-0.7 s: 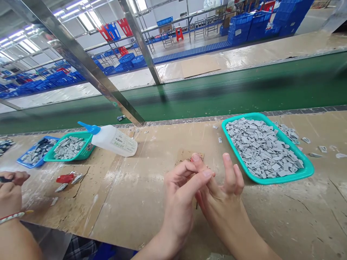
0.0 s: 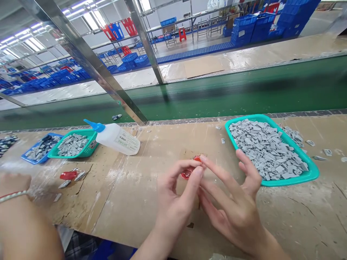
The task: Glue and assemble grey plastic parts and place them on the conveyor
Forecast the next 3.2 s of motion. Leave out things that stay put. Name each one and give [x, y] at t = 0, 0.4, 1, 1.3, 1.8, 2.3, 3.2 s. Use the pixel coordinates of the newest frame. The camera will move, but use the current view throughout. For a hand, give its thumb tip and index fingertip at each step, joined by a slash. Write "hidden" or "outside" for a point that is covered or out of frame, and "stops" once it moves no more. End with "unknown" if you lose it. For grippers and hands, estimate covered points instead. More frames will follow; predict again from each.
left hand: [198, 172]/[202, 167] [197, 179]/[204, 182] [187, 182]/[194, 190] [191, 185]/[201, 188] [191, 187]/[199, 195] [196, 186]/[202, 192] [204, 185]/[210, 193]
right hand: [203, 187]/[196, 179] [199, 199]/[193, 192] [195, 201]/[190, 195] [198, 203]/[194, 197] [198, 208]/[198, 202] [198, 209]/[201, 201] [208, 211]/[210, 203]

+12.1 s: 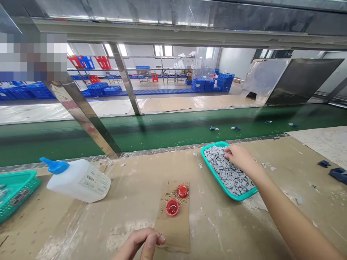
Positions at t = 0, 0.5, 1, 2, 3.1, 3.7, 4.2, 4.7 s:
blue and grey plastic assembly: [214, 129] [214, 129] [214, 129] [214, 129] [174, 133] [168, 134] [193, 181] [201, 185]
small grey plastic piece: hidden [215, 173] [192, 212] [190, 188] [202, 176] [203, 171] [200, 185] hidden
right hand: [227, 154]/[225, 154] [218, 172]/[213, 171] [198, 223]/[189, 221] [192, 186]/[194, 188] [201, 177]/[202, 180] [206, 171]/[203, 172] [205, 183]/[204, 187] [201, 185]/[196, 182]

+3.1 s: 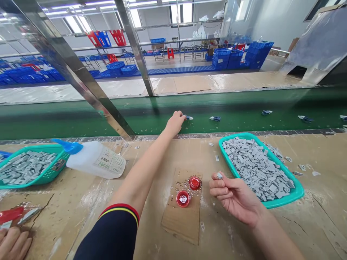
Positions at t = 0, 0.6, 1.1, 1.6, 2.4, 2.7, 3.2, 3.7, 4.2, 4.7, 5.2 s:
blue and grey plastic assembly: [188, 118] [180, 119] [215, 196] [223, 197] [162, 133] [155, 125] [155, 125] hidden hidden hidden hidden
blue and grey plastic assembly: [215, 118] [215, 118] [215, 118] [215, 118] [215, 118] [199, 135] [173, 160] [147, 225] [172, 218] [192, 217] [185, 159]
small grey plastic piece: [220, 176] [222, 169] [220, 191] hidden hidden hidden hidden hidden hidden hidden hidden
small grey plastic piece: hidden hidden hidden hidden hidden hidden [212, 183] [200, 186] [200, 189] hidden hidden
left hand: [180, 122]/[186, 120] [179, 124]/[184, 120] [203, 191]/[203, 182] [211, 195]/[214, 180] [170, 121]/[170, 118] [182, 121]/[177, 119] [172, 158]/[173, 148] [154, 211]/[155, 202] [181, 211]/[173, 201] [195, 212]/[190, 199] [185, 165]/[183, 150]
right hand: [219, 177]/[220, 179] [226, 171]/[222, 170] [228, 192]/[224, 194] [222, 194]/[213, 184] [229, 148]/[229, 153] [233, 146]/[230, 149] [216, 180]/[213, 180] [202, 187]/[203, 189] [203, 188]/[205, 192] [201, 205]/[205, 205] [229, 161]/[224, 161]

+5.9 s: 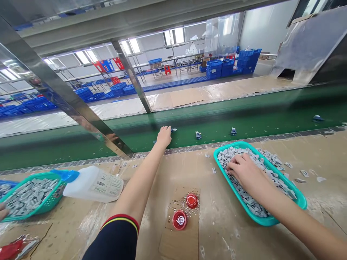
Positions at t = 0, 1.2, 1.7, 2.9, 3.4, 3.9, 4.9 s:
blue and grey plastic assembly: [173, 130] [154, 231] [175, 237] hidden hidden [149, 146] [149, 146]
blue and grey plastic assembly: [198, 135] [198, 135] [198, 135] [161, 141] [152, 142] hidden hidden
blue and grey plastic assembly: [233, 131] [233, 131] [233, 131] [233, 131] [233, 131] [170, 140] [171, 152]
small grey plastic piece: hidden [194, 204] [191, 228] hidden hidden hidden hidden
left hand: [170, 135]/[171, 129] [159, 222]/[149, 214] [186, 236]/[174, 226] [159, 142]/[160, 140] [150, 139]/[150, 139] [173, 141]/[171, 141] unknown
right hand: [229, 168]/[229, 172] [194, 202]/[203, 204] [192, 219]/[208, 223] [237, 170]/[232, 166] [225, 159]/[223, 159] [227, 167]/[226, 169] [193, 203]/[196, 205]

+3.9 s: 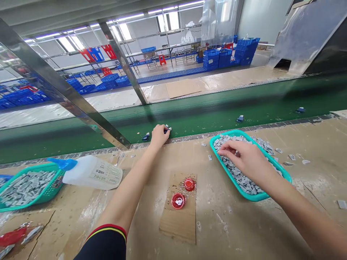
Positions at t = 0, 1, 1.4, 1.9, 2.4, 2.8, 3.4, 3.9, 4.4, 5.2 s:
blue and grey plastic assembly: hidden hidden [170, 154] [173, 166] [183, 176] [192, 186] [172, 147] [155, 145] [132, 143] [132, 143]
blue and grey plastic assembly: [167, 129] [168, 141] [168, 146] stops
blue and grey plastic assembly: [240, 118] [240, 118] [240, 118] [240, 118] [240, 118] [240, 118] [240, 118] [240, 118] [174, 128] [172, 178]
small grey plastic piece: hidden [190, 185] [190, 184] [200, 175] [200, 176] hidden hidden hidden hidden hidden
small grey plastic piece: hidden hidden hidden hidden hidden hidden hidden hidden [198, 175] [193, 182]
right hand: [221, 151]/[220, 154] [190, 185]/[193, 186] [191, 184]/[195, 186] [204, 176]/[206, 177] [203, 176]/[204, 178] [199, 182]/[203, 186] [227, 148]/[223, 148] [226, 146]/[227, 149] [201, 176]/[200, 176] [195, 183]/[196, 184]

